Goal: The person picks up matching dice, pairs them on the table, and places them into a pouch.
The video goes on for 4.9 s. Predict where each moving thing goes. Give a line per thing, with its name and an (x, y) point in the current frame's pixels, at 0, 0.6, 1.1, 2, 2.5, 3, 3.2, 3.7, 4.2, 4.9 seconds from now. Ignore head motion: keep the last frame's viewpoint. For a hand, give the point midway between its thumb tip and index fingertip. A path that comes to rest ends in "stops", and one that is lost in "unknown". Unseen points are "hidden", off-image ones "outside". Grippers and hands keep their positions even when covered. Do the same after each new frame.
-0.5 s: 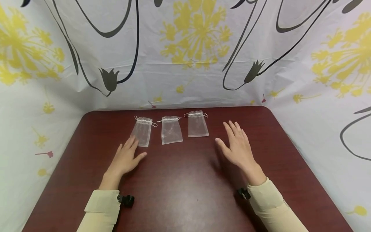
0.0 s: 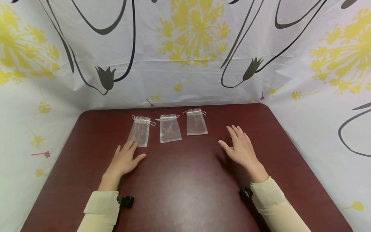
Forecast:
red die with white pips: hidden hidden (242, 140) (241, 140) (241, 138) (231, 134) (224, 134) (203, 139) (186, 146) (166, 159)
right hand: (227, 134) (234, 142) (243, 138) (245, 141) (245, 139) (234, 134) (227, 135) (206, 140) (190, 148) (169, 160)

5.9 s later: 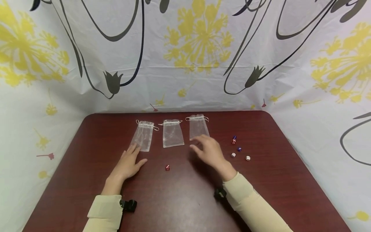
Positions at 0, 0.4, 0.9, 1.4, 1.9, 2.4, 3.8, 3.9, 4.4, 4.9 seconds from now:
red die with white pips: (234, 141) (234, 141) (234, 141) (234, 141) (233, 142) (234, 142) (227, 137) (225, 137) (207, 145) (193, 151)
right hand: (194, 143) (220, 135) (237, 136) (235, 142) (235, 143) (235, 144) (228, 138) (226, 139) (209, 146) (195, 152)

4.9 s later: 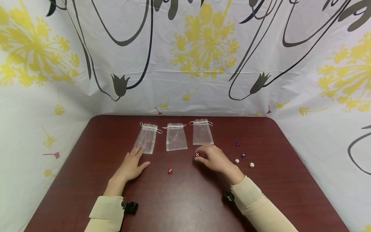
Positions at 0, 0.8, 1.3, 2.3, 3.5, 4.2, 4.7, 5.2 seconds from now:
sheer white drawstring pouch: (147, 139) (147, 139) (147, 139) (153, 135) (172, 143) (169, 147) (160, 145) (156, 145)
red die with white pips: (197, 155) (185, 164) (181, 168) stops
left hand: (149, 155) (148, 148) (143, 136) (148, 134) (164, 138) (161, 145) (151, 142) (147, 142)
right hand: (198, 156) (186, 165) (183, 171) (183, 165) (186, 138) (180, 144) (179, 149) (174, 161)

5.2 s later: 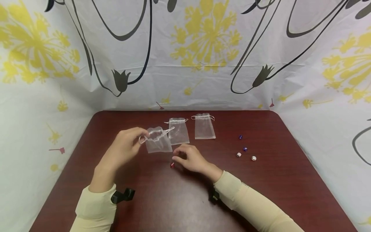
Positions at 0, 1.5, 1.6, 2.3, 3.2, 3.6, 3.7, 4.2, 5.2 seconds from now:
sheer white drawstring pouch: (158, 140) (158, 141) (159, 141) (160, 141) (169, 141) (167, 141) (165, 139) (162, 139) (162, 140)
red die with white pips: (173, 165) (175, 153) (177, 148) (186, 130) (175, 150) (171, 150) (170, 149) (165, 149) (165, 149)
left hand: (149, 138) (151, 138) (151, 138) (153, 137) (166, 135) (163, 135) (160, 136) (156, 135) (156, 136)
right hand: (176, 156) (178, 154) (180, 149) (188, 131) (172, 130) (175, 130) (177, 130) (189, 128) (188, 142)

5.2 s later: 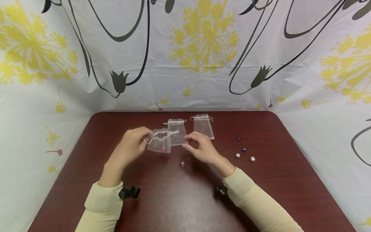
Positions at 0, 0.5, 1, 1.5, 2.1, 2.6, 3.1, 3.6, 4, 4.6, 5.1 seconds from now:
sheer white drawstring pouch: (160, 141) (160, 142) (160, 142) (160, 143) (159, 144) (159, 143) (159, 143) (160, 142) (166, 142) stops
red die with white pips: (163, 150) (164, 151) (164, 151) (162, 152) (162, 153) (163, 153) (162, 153) (163, 152) (168, 152) (174, 151) (173, 153)
red die with white pips: (183, 164) (183, 164) (183, 164) (182, 164) (183, 162) (184, 150) (190, 135) (191, 127) (185, 127) (179, 139) (173, 150)
left hand: (154, 137) (154, 138) (155, 138) (154, 139) (153, 139) (154, 139) (153, 139) (155, 138) (161, 137) (168, 137) (166, 137)
right hand: (186, 143) (184, 153) (184, 159) (182, 165) (183, 165) (185, 153) (191, 138) (192, 130) (186, 129) (177, 131) (177, 131)

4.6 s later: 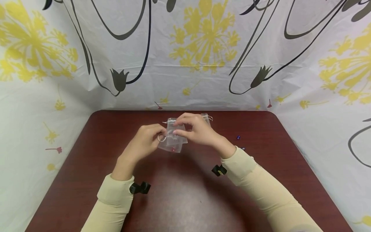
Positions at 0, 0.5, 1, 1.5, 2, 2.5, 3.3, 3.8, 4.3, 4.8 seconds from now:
sheer white drawstring pouch: (172, 141) (169, 142) (168, 140) (172, 142) (166, 138) (165, 132) (142, 139) (140, 132) (143, 129) (144, 129)
red die with white pips: (174, 150) (173, 151) (173, 152) (179, 155) (171, 154) (170, 142) (147, 149) (145, 140) (147, 139) (148, 138)
red die with white pips: (179, 138) (173, 148) (173, 148) (177, 152) (166, 154) (167, 141) (144, 148) (142, 139) stops
left hand: (168, 135) (166, 136) (164, 134) (165, 131) (153, 121) (138, 119) (114, 124) (114, 122) (125, 117) (130, 119)
right hand: (177, 130) (177, 130) (180, 133) (183, 131) (186, 127) (191, 124) (167, 128) (159, 123) (162, 118) (160, 117)

